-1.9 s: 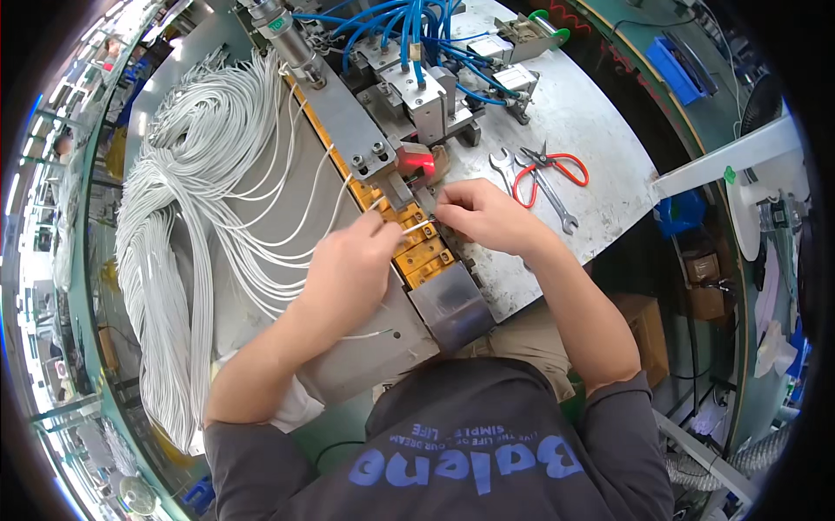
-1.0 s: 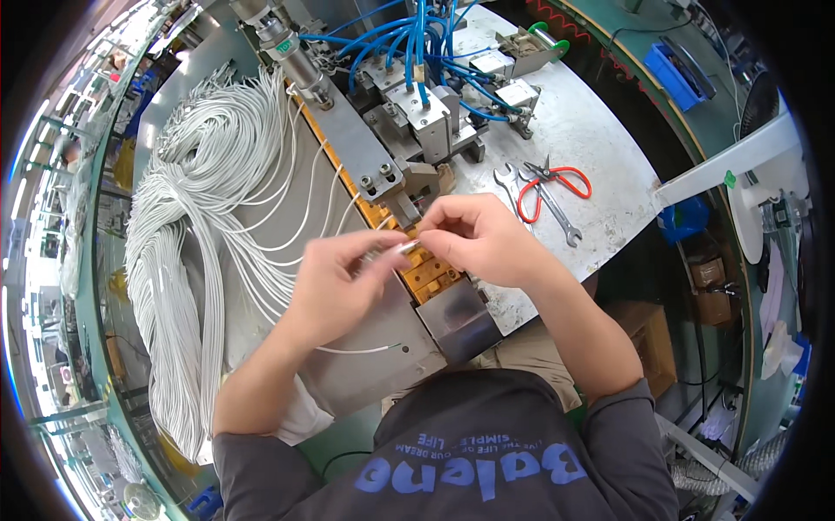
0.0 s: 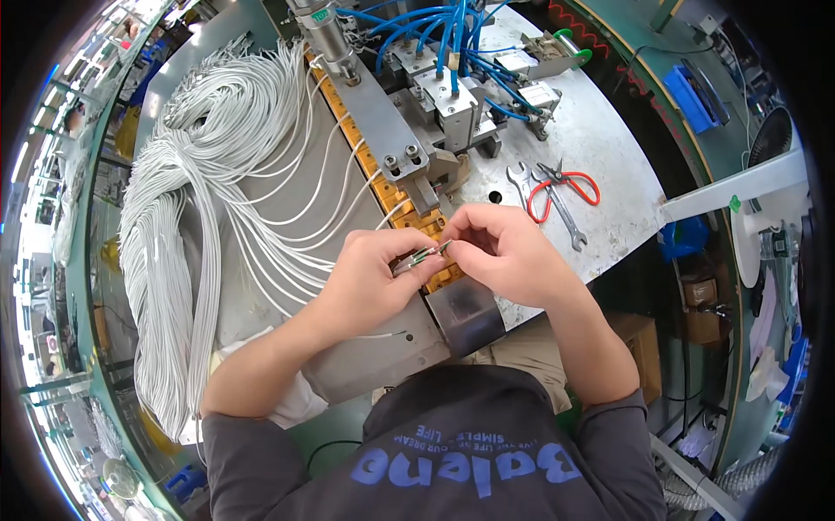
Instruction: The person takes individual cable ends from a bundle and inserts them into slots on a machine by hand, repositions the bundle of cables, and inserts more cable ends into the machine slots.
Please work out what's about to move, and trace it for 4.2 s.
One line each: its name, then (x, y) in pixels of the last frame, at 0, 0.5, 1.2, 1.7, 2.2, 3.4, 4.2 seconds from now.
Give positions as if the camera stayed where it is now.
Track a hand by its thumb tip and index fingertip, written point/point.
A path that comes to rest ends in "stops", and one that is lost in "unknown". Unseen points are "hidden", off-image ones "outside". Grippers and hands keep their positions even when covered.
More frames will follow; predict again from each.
left hand: (433, 258)/(433, 259) (434, 275)/(438, 266) (411, 249)/(415, 234) (407, 231)/(412, 223) (431, 261)/(428, 264) (433, 260)/(435, 256) (408, 244)/(407, 236)
right hand: (450, 252)/(445, 251) (457, 260)/(463, 264) (464, 213)/(466, 224) (452, 231)/(451, 230) (453, 250)/(455, 252) (450, 254)/(453, 257) (458, 218)/(466, 230)

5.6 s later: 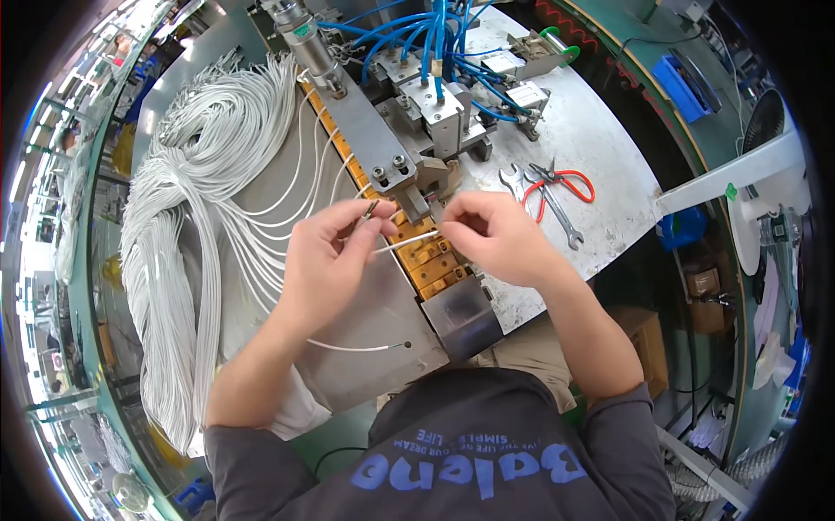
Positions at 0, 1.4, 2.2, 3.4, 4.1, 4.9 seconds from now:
bunch of white cables: (264, 267) (276, 277) (272, 266) (276, 269) (280, 272) (272, 264)
left hand: (392, 229)/(399, 215) (412, 260)/(412, 254) (406, 256)/(423, 247) (430, 273)/(431, 273) (408, 252)/(405, 245) (409, 244)/(418, 235)
right hand: (437, 237)/(439, 236) (460, 237)/(466, 249) (431, 247)/(432, 251) (443, 259)/(444, 262) (451, 221)/(457, 230) (442, 240)/(439, 239)

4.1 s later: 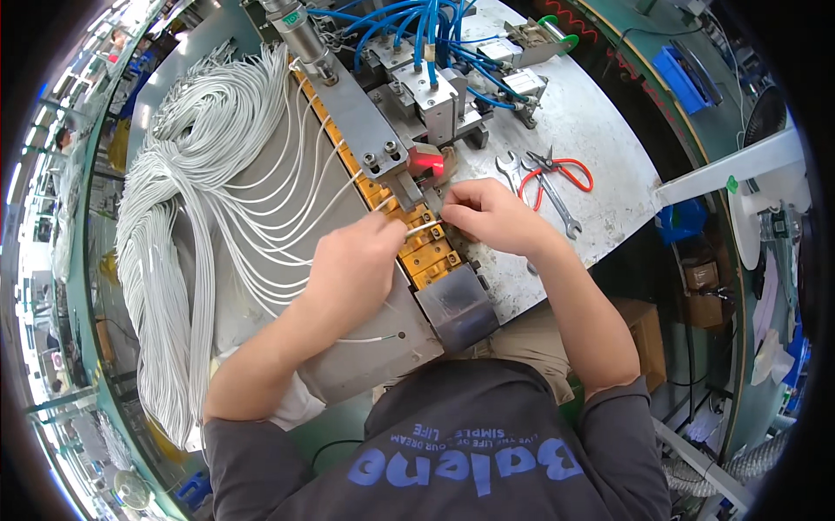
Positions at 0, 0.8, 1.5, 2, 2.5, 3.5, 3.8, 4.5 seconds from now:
left hand: (400, 243)/(398, 236) (401, 235)/(411, 226) (423, 259)/(426, 257) (423, 276)/(428, 271) (394, 242)/(393, 235) (396, 234)/(397, 220) (415, 259)/(416, 257) (425, 279)/(429, 271)
right hand: (444, 211)/(451, 221) (434, 230)/(432, 230) (441, 248)/(443, 250) (441, 258)/(444, 260) (449, 212)/(455, 220) (434, 229)/(432, 231) (437, 250)/(437, 251) (439, 259)/(444, 264)

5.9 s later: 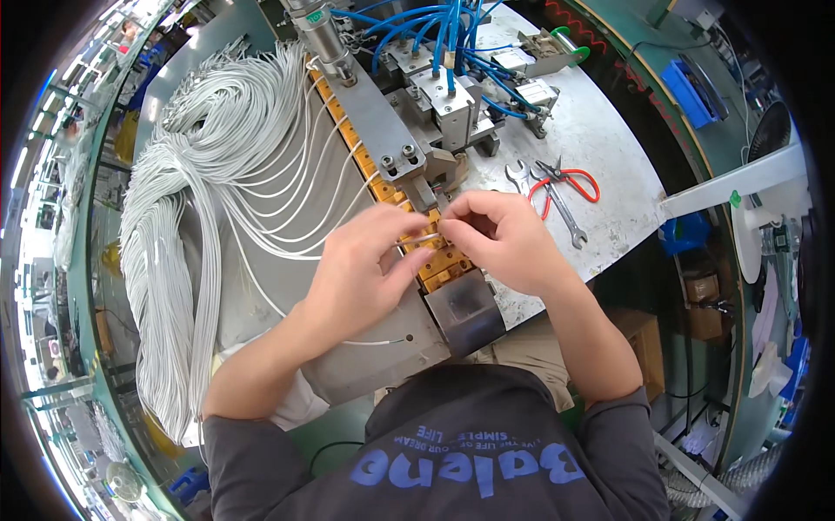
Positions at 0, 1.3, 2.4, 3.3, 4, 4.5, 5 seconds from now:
single white cable: (357, 343) (357, 343) (357, 343) (374, 326) (386, 264) (387, 265) (393, 252)
left hand: (416, 247)/(422, 221) (430, 274)/(437, 269) (400, 261)/(410, 249) (391, 245)/(393, 236) (432, 260)/(433, 267) (431, 268)/(435, 263) (413, 251)/(409, 250)
right hand: (444, 238)/(444, 240) (450, 257)/(450, 260) (457, 218)/(464, 232) (421, 330)/(420, 318) (454, 253)/(454, 256) (448, 256)/(448, 257) (464, 228)/(469, 241)

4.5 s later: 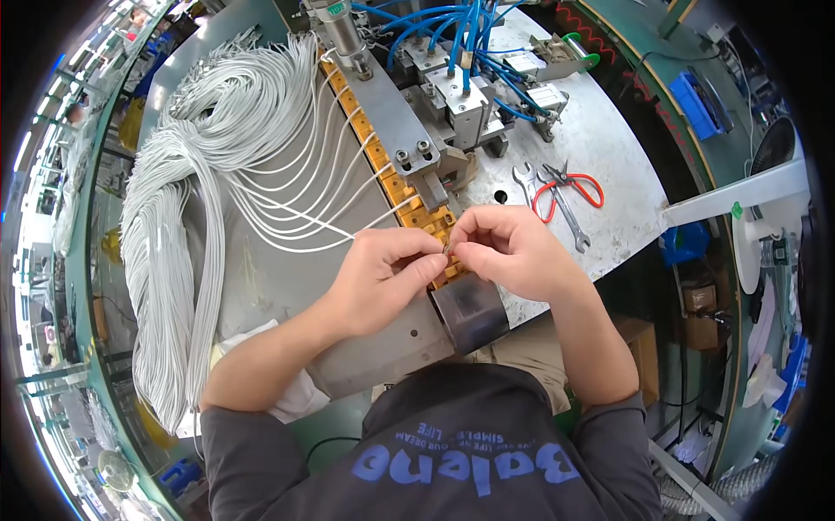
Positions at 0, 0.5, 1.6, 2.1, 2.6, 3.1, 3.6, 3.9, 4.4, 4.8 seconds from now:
single white cable: (398, 259) (402, 248) (351, 231) stops
large bundle of white cables: (258, 109) (258, 109) (258, 109) (271, 99) (214, 99) (221, 111) (254, 102) (232, 107) stops
left hand: (440, 265)/(444, 261) (421, 248)/(417, 246) (401, 229)/(402, 213) (306, 77)/(307, 77) (302, 40)/(310, 45) (215, 45)/(207, 36) (198, 83)/(197, 87) (112, 71)/(118, 70) (225, 61)/(232, 33) (163, 359)/(122, 299)
right hand: (458, 254)/(457, 255) (472, 227)/(476, 240) (453, 333)/(455, 328) (440, 342)/(442, 338) (423, 329)/(433, 324) (413, 338)/(419, 333) (443, 328)/(442, 329) (435, 331)/(434, 329) (427, 328)/(433, 330) (436, 328)/(439, 332)

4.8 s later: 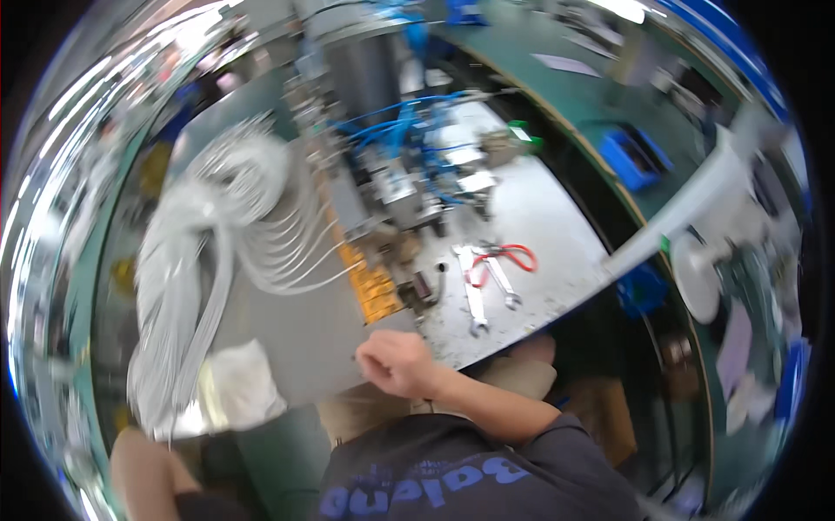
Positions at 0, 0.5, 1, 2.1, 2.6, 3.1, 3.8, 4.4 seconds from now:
bunch of white cables: hidden hidden (247, 235) (271, 286) (263, 294) (267, 283) (265, 280) (273, 283)
left hand: (187, 307)/(175, 272) (246, 280)/(239, 270) (239, 233)/(239, 233) (334, 327)/(350, 303) (352, 329)/(356, 328) (362, 297)/(365, 303) (356, 290)/(357, 288) (373, 307)/(371, 316)
right hand: (366, 358)/(366, 360) (299, 344)/(295, 338) (249, 205)/(248, 217) (361, 339)/(348, 346) (368, 304)/(367, 275) (374, 301)/(375, 295) (397, 279)/(399, 282) (385, 304)/(386, 302)

